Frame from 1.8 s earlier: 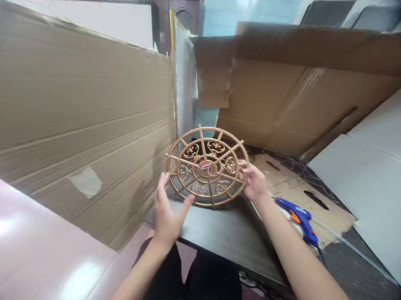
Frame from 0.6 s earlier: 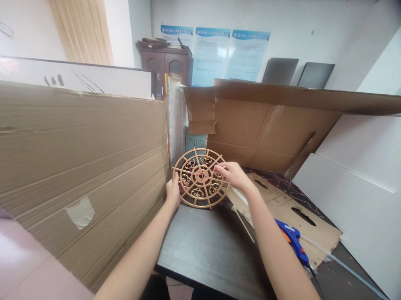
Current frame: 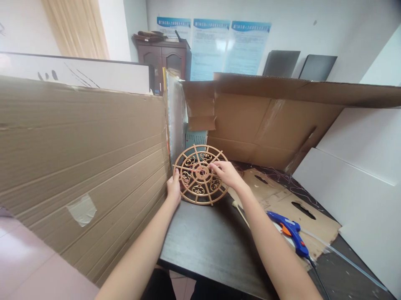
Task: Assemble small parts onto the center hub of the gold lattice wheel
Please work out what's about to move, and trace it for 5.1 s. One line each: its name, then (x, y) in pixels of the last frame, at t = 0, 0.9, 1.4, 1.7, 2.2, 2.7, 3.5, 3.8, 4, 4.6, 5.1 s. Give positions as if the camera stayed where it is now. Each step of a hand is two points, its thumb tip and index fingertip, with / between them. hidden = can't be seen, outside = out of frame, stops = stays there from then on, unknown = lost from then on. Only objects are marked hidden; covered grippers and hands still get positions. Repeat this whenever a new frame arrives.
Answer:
short thin wooden stick: hidden hidden hidden hidden hidden hidden hidden hidden hidden (233, 187) (220, 183)
right hand: (211, 165)/(209, 173) (197, 171)/(194, 179) (200, 168)/(197, 178) (205, 164)/(200, 178) (201, 165)/(200, 175) (194, 178)/(193, 185) (202, 182)/(198, 191) (200, 183)/(198, 191) (195, 185)/(193, 192) (239, 172)/(235, 186) (217, 182)/(218, 196)

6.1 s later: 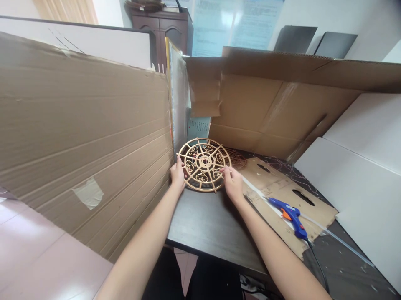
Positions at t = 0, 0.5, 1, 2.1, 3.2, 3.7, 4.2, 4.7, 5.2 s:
short thin wooden stick: (226, 168) (226, 168) (224, 167) (220, 167) (221, 170) (225, 168) (245, 163) (243, 168) (241, 166)
right hand: (226, 166)/(220, 172) (226, 167)/(221, 168) (225, 167)/(220, 167) (217, 169)/(213, 167) (218, 169)/(214, 166) (224, 167)/(220, 164) (250, 160)/(243, 161) (247, 160)/(241, 172) (244, 160)/(238, 167)

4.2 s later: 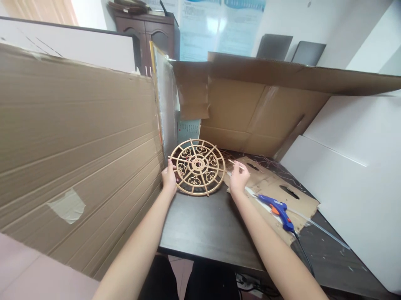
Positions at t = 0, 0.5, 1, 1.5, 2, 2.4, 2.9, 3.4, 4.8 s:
short thin wooden stick: (235, 163) (233, 169) (231, 167) (222, 167) (232, 164) (226, 167) stops
right hand: (239, 160)/(233, 161) (237, 161)/(232, 173) (234, 161)/(228, 168) (221, 165)/(217, 169) (236, 162)/(229, 164) (227, 164)/(221, 167) stops

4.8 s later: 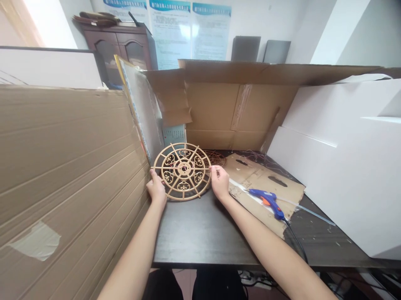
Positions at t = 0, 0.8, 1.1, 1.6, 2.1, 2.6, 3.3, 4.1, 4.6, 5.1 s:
left hand: (152, 168)/(161, 182) (152, 168)/(160, 182) (152, 168)/(160, 183) (153, 168)/(160, 183) (153, 168)/(161, 183) (153, 169)/(161, 183) (152, 169)/(160, 183) (155, 170)/(162, 183) (158, 171)/(164, 184) (162, 174)/(167, 182)

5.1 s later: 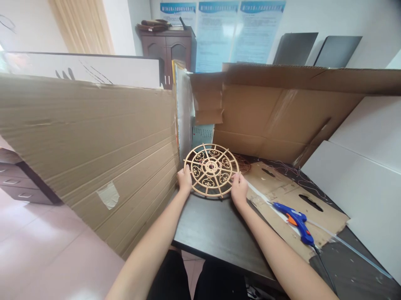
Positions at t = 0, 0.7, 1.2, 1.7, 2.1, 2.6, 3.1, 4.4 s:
short thin wooden stick: (235, 174) (236, 171) (235, 170) (236, 170) (236, 170) (237, 171) (246, 175) (253, 207)
left hand: (188, 165)/(191, 173) (185, 166)/(187, 168) (185, 165)/(186, 170) (185, 165)/(187, 171) (185, 164)/(186, 172) (188, 165)/(188, 170) (202, 166)/(202, 169) (211, 171)/(205, 171)
right hand: (237, 172)/(231, 179) (235, 173)/(229, 177) (234, 174)/(228, 178) (236, 173)/(229, 177) (236, 173)/(229, 177) (239, 172)/(231, 176) (247, 171)/(239, 176) (208, 185)/(209, 181)

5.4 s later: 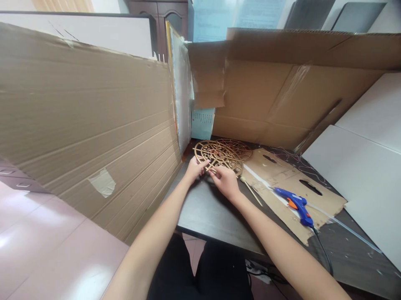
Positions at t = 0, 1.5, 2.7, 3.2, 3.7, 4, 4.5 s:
right hand: (211, 172)/(209, 175) (215, 167)/(217, 171) (210, 174)/(214, 177) (212, 175)/(209, 172) (211, 175)/(210, 175) (211, 173)/(213, 177) (212, 174)/(212, 174)

